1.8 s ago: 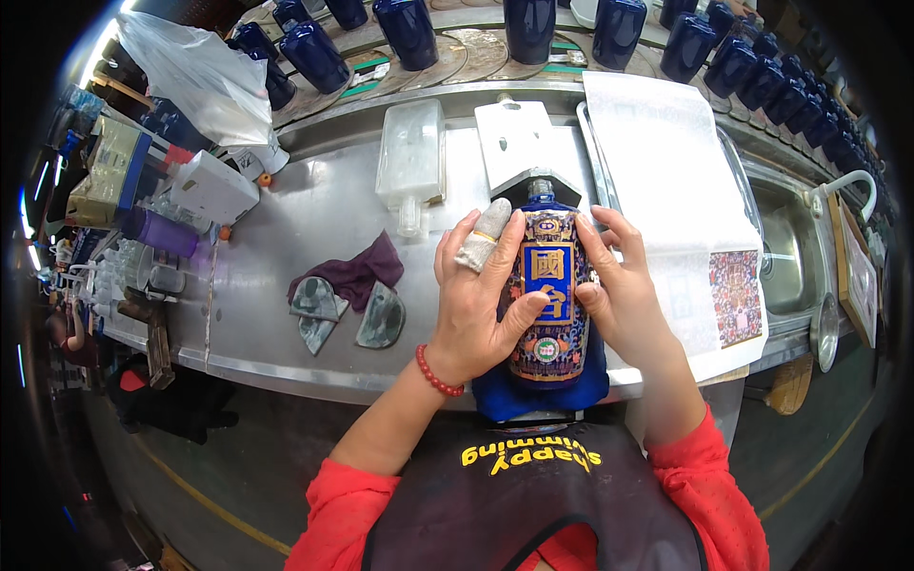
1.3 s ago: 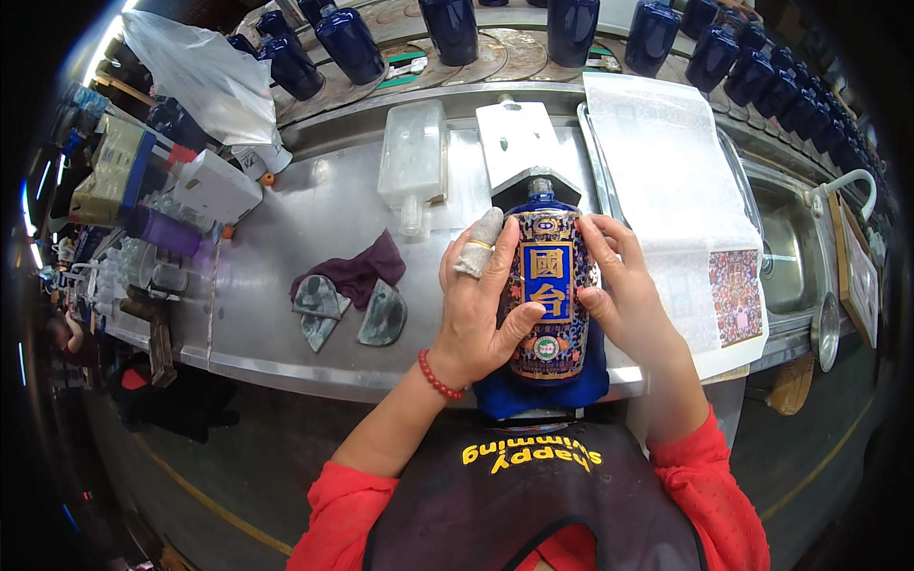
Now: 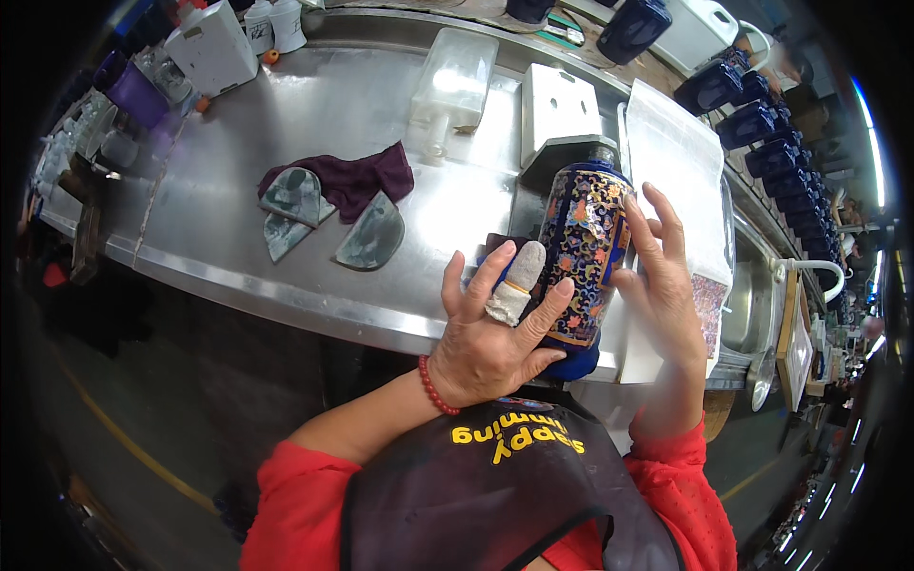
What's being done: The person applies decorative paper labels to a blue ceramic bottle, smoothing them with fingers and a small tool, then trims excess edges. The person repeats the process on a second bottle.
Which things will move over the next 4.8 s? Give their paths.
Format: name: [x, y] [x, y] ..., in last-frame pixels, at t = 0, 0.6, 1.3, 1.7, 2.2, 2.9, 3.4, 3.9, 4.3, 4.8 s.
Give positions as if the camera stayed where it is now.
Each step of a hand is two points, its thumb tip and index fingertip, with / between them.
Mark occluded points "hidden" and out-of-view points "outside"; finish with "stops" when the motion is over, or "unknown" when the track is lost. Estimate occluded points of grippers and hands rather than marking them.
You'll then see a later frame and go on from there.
left hand: [560, 355]/[564, 288] [571, 332]/[560, 253] [563, 334]/[531, 242] [566, 346]/[533, 243] [573, 343]/[535, 238] [569, 338]/[534, 235] [571, 316]/[557, 220] [581, 313]/[569, 210] stops
right hand: [605, 270]/[620, 204] [604, 262]/[615, 198] [606, 259]/[624, 192] [607, 262]/[621, 189] [607, 258]/[621, 184] [601, 267]/[620, 187] [602, 268]/[621, 189] [608, 246]/[603, 177] stops

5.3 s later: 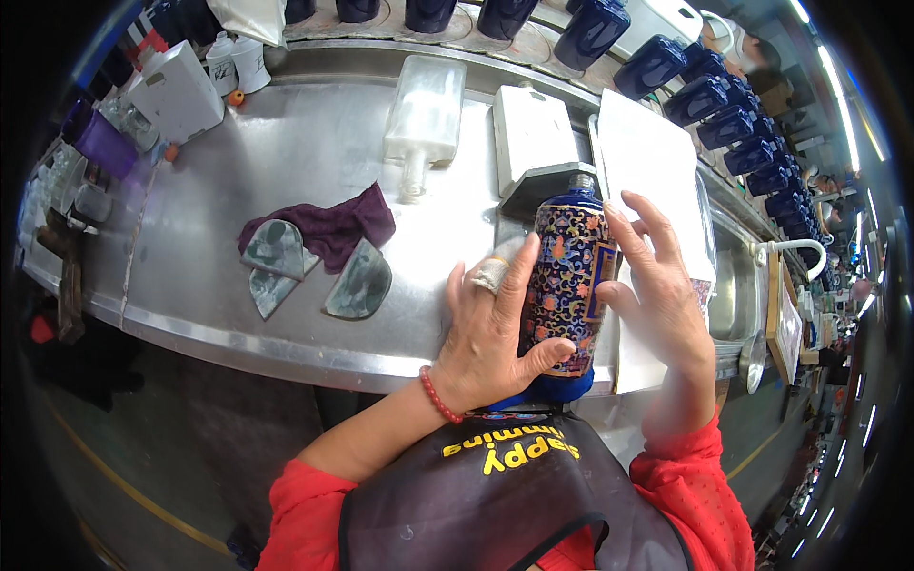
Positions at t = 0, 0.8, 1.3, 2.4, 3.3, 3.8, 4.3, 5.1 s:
blue ceramic bottle with patterned label: [568, 283] [570, 282] [568, 281] [565, 278] [551, 275] stops
large white decal paper sheet: [654, 193] [654, 193] [654, 193] [669, 248] [674, 253] [674, 265] stops
left hand: [579, 353]/[543, 238] [579, 293]/[554, 197] [555, 345]/[550, 217] [530, 362]/[552, 217] [531, 368]/[548, 277] [518, 358]/[556, 324] [518, 353]/[554, 344] [522, 369]/[550, 345]
right hand: [593, 287]/[604, 212] [595, 288]/[605, 223] [578, 355]/[600, 244] [609, 307]/[632, 236] [645, 278]/[632, 274] [561, 368]/[581, 329] [549, 366]/[572, 332] [549, 365]/[572, 331]

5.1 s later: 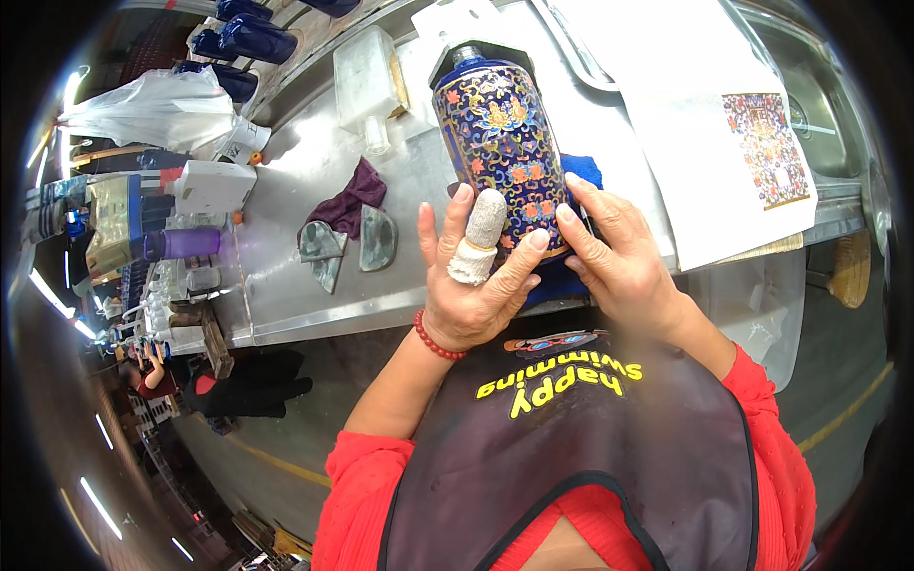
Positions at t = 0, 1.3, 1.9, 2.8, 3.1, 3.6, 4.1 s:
left hand: [532, 271]/[542, 234] [544, 191]/[489, 98] [510, 167]/[480, 93] [507, 163]/[477, 81] [515, 157]/[486, 77] [510, 153]/[480, 74] [526, 191]/[466, 86]
right hand: [573, 258]/[555, 210] [580, 269]/[538, 247] stops

